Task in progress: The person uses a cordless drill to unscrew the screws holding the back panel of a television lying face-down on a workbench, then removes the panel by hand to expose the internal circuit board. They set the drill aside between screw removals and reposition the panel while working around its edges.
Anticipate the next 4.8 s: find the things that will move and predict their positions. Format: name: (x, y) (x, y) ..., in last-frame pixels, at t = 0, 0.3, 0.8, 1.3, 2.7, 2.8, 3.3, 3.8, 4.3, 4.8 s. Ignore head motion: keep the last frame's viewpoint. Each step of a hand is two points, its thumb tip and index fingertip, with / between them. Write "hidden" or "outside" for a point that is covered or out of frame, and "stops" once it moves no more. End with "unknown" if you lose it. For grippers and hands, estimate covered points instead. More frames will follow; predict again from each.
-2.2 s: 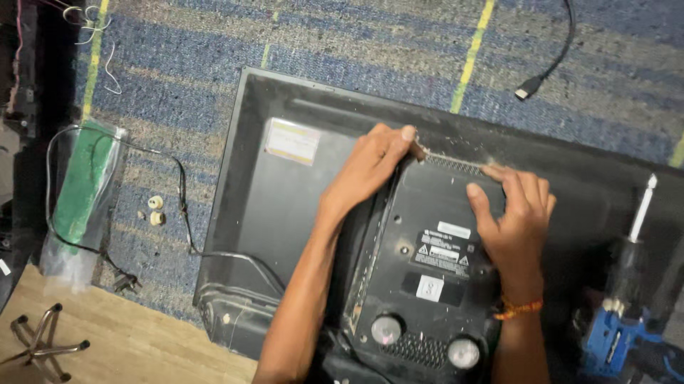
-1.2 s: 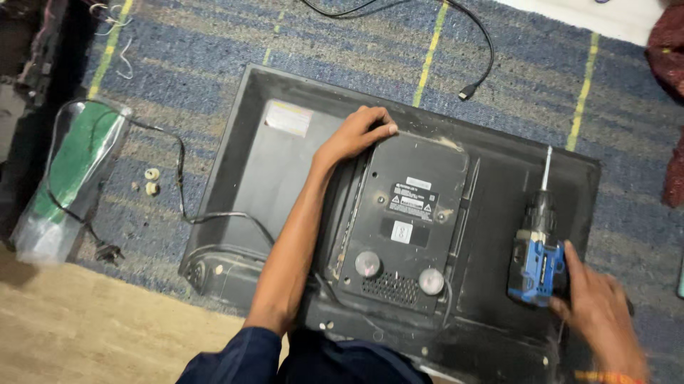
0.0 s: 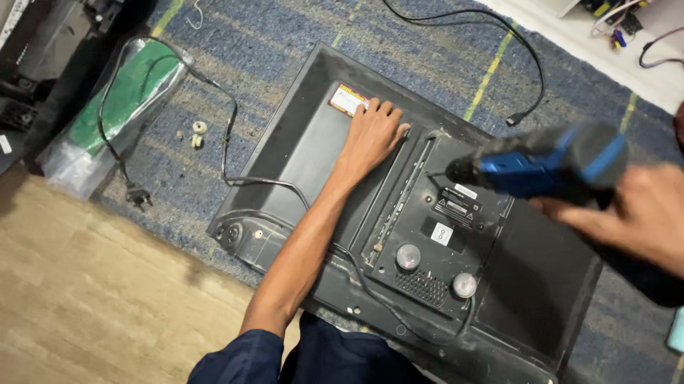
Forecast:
blue and black cordless drill: (556, 171) (529, 153) (558, 164) (637, 180) (605, 355) stops
black TV back cover with labels and two round knobs: (447, 219) (447, 219) (447, 219) (447, 219) (447, 219) (447, 219) (441, 216) (439, 214) (436, 213) (432, 212)
left hand: (407, 128)/(397, 118) (411, 129)/(400, 120) (416, 116)/(410, 114) (436, 142)/(443, 152) (415, 260)/(376, 207) (416, 262)/(378, 205) (400, 250)/(375, 208) (390, 251)/(375, 207) (395, 247)/(375, 207) (395, 246)/(374, 207)
right hand: (546, 219)/(562, 190) (520, 202)/(507, 183) (557, 217)/(550, 192) (589, 226)/(603, 190) (541, 259)/(564, 239) (560, 210)/(582, 193) (521, 191)/(534, 160) (513, 190)/(511, 158) (474, 153)/(476, 146) (463, 122)/(466, 139)

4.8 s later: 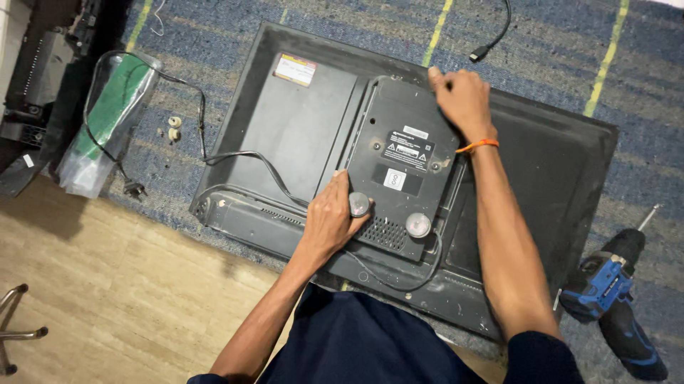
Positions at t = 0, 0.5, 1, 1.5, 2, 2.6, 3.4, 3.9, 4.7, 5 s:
left hand: (370, 205)/(343, 169) (372, 204)/(341, 188) (371, 203)/(340, 195) (371, 204)/(341, 189) (373, 204)/(343, 178) (381, 198)/(360, 161) (412, 233)/(424, 191) (418, 222)/(402, 210) (405, 241)/(415, 216) (420, 214)/(433, 202)
right hand: (428, 71)/(442, 89) (495, 79)/(467, 89) (484, 149)/(476, 144) (475, 150)/(472, 145) (399, 230)/(415, 210) (400, 214)/(414, 217) (422, 230)/(411, 215) (600, 296)/(629, 281) (583, 284)/(597, 277) (589, 283)/(600, 276)

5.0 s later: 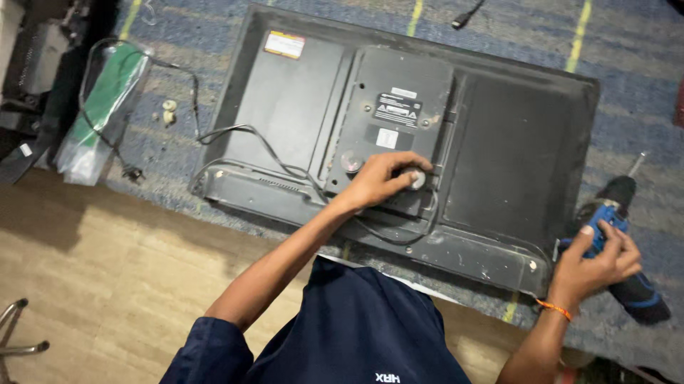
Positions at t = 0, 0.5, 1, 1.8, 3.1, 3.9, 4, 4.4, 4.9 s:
left hand: (415, 178)/(427, 165) (416, 187)/(429, 175) (405, 180)/(414, 143) (340, 206)/(322, 178) (340, 199)/(325, 187) (335, 194)/(320, 178) (338, 185)/(317, 166) (338, 172)/(322, 166) (349, 174)/(318, 171)
right hand: (586, 241)/(596, 232) (585, 239)/(595, 231) (556, 227)/(568, 217) (495, 97)/(521, 69) (435, 56)/(444, 58) (451, 32)/(431, 55) (454, 31)/(429, 56) (457, 30)/(426, 55) (456, 101)/(450, 87)

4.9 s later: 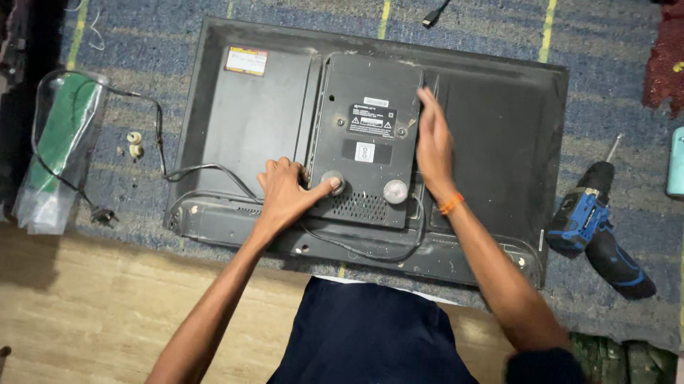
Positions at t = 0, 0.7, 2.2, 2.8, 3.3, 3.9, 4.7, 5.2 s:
black TV back cover with labels and two round knobs: (368, 139) (363, 138) (371, 135) (366, 131) (373, 133) (365, 131) (357, 134) (351, 136)
left hand: (337, 186)/(304, 185) (333, 182)/(302, 184) (336, 169)/(305, 180) (324, 158)/(302, 174) (332, 165)/(310, 178) (324, 156)/(303, 172) (319, 156)/(300, 173) (294, 148)/(274, 145)
right hand: (436, 104)/(427, 87) (478, 114)/(489, 73) (477, 176)/(468, 137) (378, 196)/(392, 174) (390, 200)/(405, 179) (384, 200)/(395, 181) (429, 96)/(449, 61) (479, 133)/(479, 117)

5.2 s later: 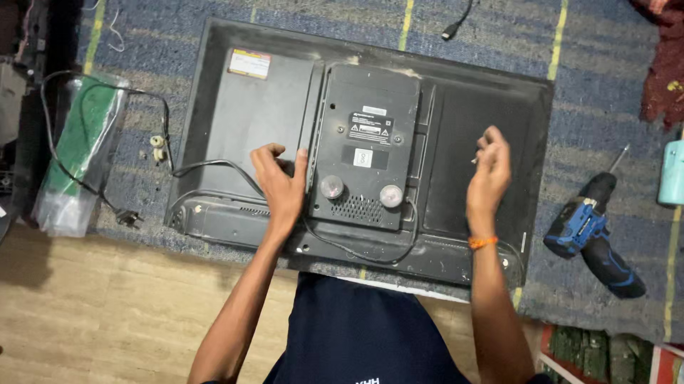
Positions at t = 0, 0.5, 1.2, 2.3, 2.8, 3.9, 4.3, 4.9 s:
black TV back cover with labels and two round knobs: (367, 144) (378, 143) (376, 142) (388, 141) (389, 143) (390, 146) (391, 147) (405, 142)
left hand: (312, 154)/(291, 150) (417, 209)/(406, 189) (416, 203)/(403, 188) (331, 228)/(317, 196) (339, 230)/(327, 196) (336, 200)/(327, 178) (336, 201)/(330, 184) (334, 188)/(332, 185)
right hand: (491, 145)/(490, 128) (474, 224)/(482, 212) (463, 221)/(471, 212) (410, 233)/(448, 188) (405, 208)/(420, 190) (408, 210)/(422, 193) (369, 222)/(396, 179) (355, 185)/(366, 181)

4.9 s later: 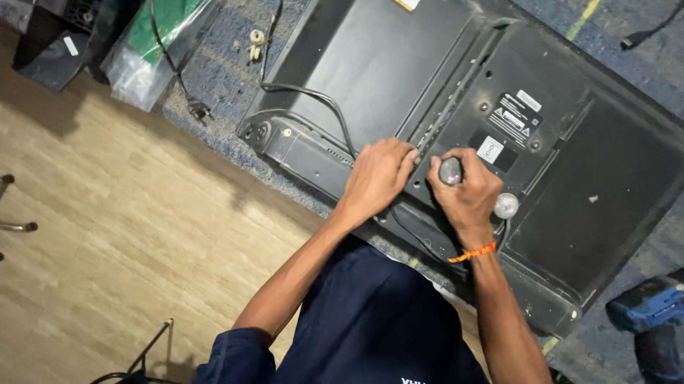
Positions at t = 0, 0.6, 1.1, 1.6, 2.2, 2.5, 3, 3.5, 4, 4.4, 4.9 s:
black TV back cover with labels and two round knobs: (500, 134) (503, 134) (517, 148) (524, 163) (519, 161) (520, 161) (525, 161) (521, 161) (517, 157) (515, 159) (509, 155)
left hand: (413, 154)/(409, 151) (422, 141)/(416, 154) (434, 179)/(433, 178) (446, 206)/(437, 203) (445, 205)/(428, 199) (444, 206)/(429, 202) (436, 152)/(453, 142) (388, 198)/(437, 124) stops
right hand: (433, 159)/(448, 159) (442, 162)/(458, 159) (469, 188)/(484, 188) (476, 198)/(486, 207) (480, 190)/(480, 207) (478, 184)/(480, 203) (487, 197)/(488, 211) (484, 193)/(485, 207) (479, 191)/(480, 200) (475, 190)/(479, 202) (470, 186)/(472, 196)

